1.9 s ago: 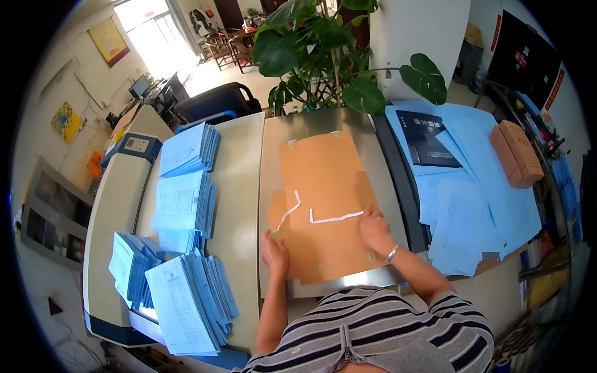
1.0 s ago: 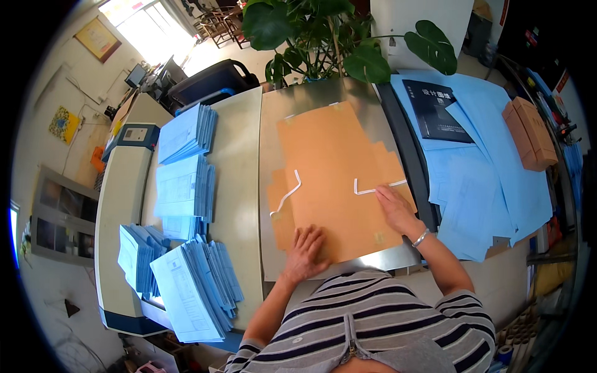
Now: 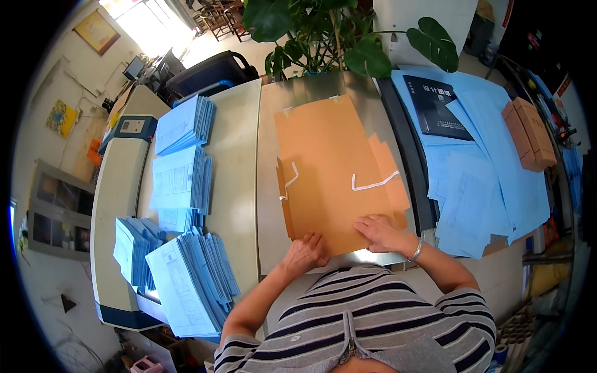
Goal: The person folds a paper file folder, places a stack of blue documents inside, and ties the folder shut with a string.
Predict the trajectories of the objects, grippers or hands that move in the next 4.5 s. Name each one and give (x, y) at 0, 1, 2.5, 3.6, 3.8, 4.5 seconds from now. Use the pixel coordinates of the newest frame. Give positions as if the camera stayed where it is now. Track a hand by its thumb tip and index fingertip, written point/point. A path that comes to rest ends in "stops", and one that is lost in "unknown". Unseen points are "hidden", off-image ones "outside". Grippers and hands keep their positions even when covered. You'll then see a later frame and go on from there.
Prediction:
brown paper file folder with white strings: (330, 178) (330, 173) (330, 168) (314, 174) (324, 174) (330, 176)
brown paper file folder with white strings: hidden (351, 241) (365, 237) (446, 157) (451, 161) (458, 157)
left hand: (324, 254)/(322, 239) (314, 222)/(309, 205) (337, 225)/(331, 204) (303, 223)/(307, 210) (317, 232)/(322, 215) (329, 249)/(329, 231)
right hand: (369, 240)/(364, 231) (354, 215)/(358, 193) (400, 220)/(407, 211) (482, 202)/(484, 194) (492, 207)/(493, 201) (443, 185)/(445, 175)

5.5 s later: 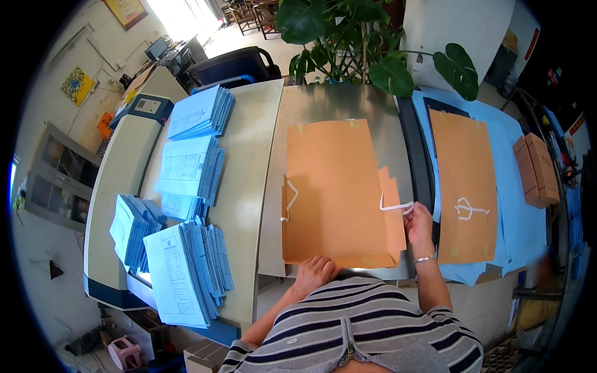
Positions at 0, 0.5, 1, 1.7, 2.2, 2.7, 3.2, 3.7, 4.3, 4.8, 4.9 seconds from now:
stack of folded blue documents: (176, 275) (176, 275) (176, 275) (176, 275) (176, 275) (176, 275) (171, 282) (169, 275) (136, 224) (305, 191) (313, 188)
left hand: (340, 267)/(330, 268) (339, 268)/(331, 269) (302, 241)/(304, 232) (269, 214)/(266, 209) (262, 240)/(255, 235) (218, 328)/(227, 311) (177, 321)/(190, 306) (174, 307)/(175, 295) (128, 282)/(126, 260) (251, 221)/(255, 202) (261, 214)/(264, 196)
right hand: (416, 202)/(411, 204) (357, 231)/(369, 210) (366, 217)/(368, 216) (399, 207)/(400, 201) (455, 183)/(461, 177) (375, 177)/(374, 170) (326, 196)/(324, 193) (321, 204)/(318, 201) (298, 213)/(294, 216) (388, 161)/(351, 170) (381, 176)/(358, 174)

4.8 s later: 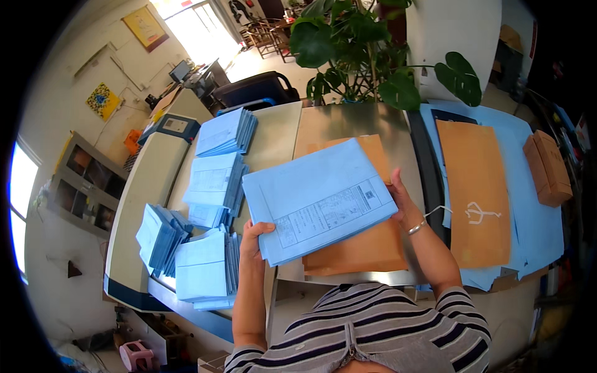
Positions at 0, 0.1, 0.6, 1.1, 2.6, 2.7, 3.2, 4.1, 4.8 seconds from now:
stack of folded blue documents: (319, 200) (326, 198) (362, 200) (362, 223) (364, 228) (363, 227) (361, 228) (361, 245) (367, 223)
left hand: (270, 226)/(275, 211) (280, 220)/(283, 206) (321, 229)/(321, 211) (322, 245)/(309, 215) (366, 265)/(363, 200) (361, 256)/(362, 196) (353, 244)/(357, 207) (315, 291)/(304, 227) (326, 246)/(318, 229)
right hand: (395, 171)/(362, 181) (389, 185)/(369, 186) (403, 214)/(405, 191) (401, 241)/(408, 206) (401, 243)/(409, 208) (400, 242)/(408, 208) (397, 245)/(405, 209) (398, 237)/(401, 227) (404, 231)/(404, 215)

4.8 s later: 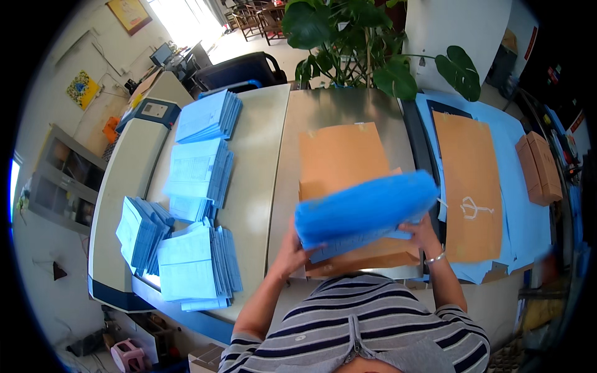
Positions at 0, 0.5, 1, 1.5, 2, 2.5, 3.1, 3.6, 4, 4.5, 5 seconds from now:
brown paper file folder with white strings: (345, 168) (345, 168) (345, 168) (345, 168) (345, 168) (345, 168) (345, 168) (345, 168) (409, 160) (403, 153) (389, 151)
stack of folded blue documents: (364, 214) (353, 214) (352, 219) (352, 222) (354, 219) (354, 222) (349, 222) (347, 221) (349, 222) (348, 224) (342, 225)
left hand: (321, 240)/(312, 221) (315, 215)/(310, 213) (312, 220)/(306, 213) (314, 231)/(301, 207) (338, 263)/(352, 237) (336, 261)/(355, 241) (348, 247)/(352, 234) (396, 227)/(395, 198) (398, 240)/(395, 202) (395, 238)/(395, 203) (387, 225)/(394, 198)
right hand: (401, 223)/(401, 207) (394, 212)/(389, 215) (390, 222)/(387, 222) (391, 235)/(400, 220) (338, 197)/(342, 180) (331, 212)/(336, 194) (373, 241)/(384, 209) (373, 236)/(378, 212) (408, 236)/(417, 221) (397, 232)/(401, 213) (385, 234)/(394, 213)

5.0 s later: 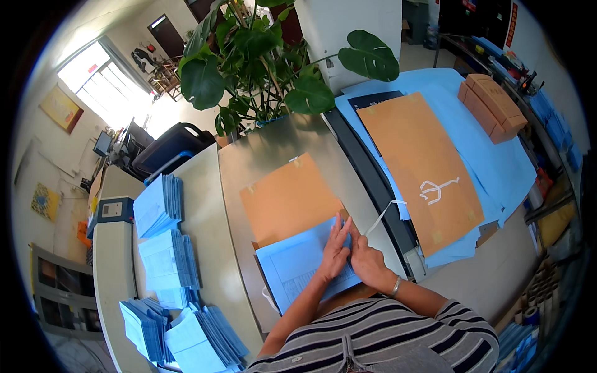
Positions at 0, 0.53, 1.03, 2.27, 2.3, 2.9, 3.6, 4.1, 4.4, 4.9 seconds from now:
left hand: (352, 247)/(348, 219) (359, 241)/(355, 221) (361, 240)/(354, 221) (302, 283)/(289, 271) (303, 283)/(288, 271) (300, 263)/(279, 253) (289, 273)/(276, 264) (280, 290)/(273, 261) (282, 295)/(269, 266) (289, 301)/(273, 274)
right hand: (355, 254)/(355, 231) (376, 282)/(378, 255) (373, 244)/(376, 228) (312, 244)/(307, 219) (312, 244)/(307, 220) (316, 261)/(303, 241) stops

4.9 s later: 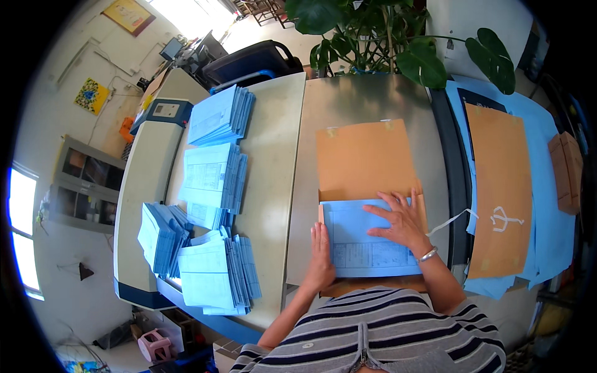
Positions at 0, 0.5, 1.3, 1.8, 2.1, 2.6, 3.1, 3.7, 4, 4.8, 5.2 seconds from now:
left hand: (326, 259)/(325, 226) (341, 242)/(337, 226) (374, 234)/(366, 207) unknown
right hand: (371, 233)/(368, 209) (373, 232)/(369, 207) (384, 209)/(388, 190) (444, 201)/(447, 196) (450, 225)/(439, 239) (439, 215)/(433, 221) (413, 224)/(418, 225) (433, 216)/(430, 220) (419, 221)/(417, 223) (374, 217)/(372, 218) (360, 233)/(340, 223)

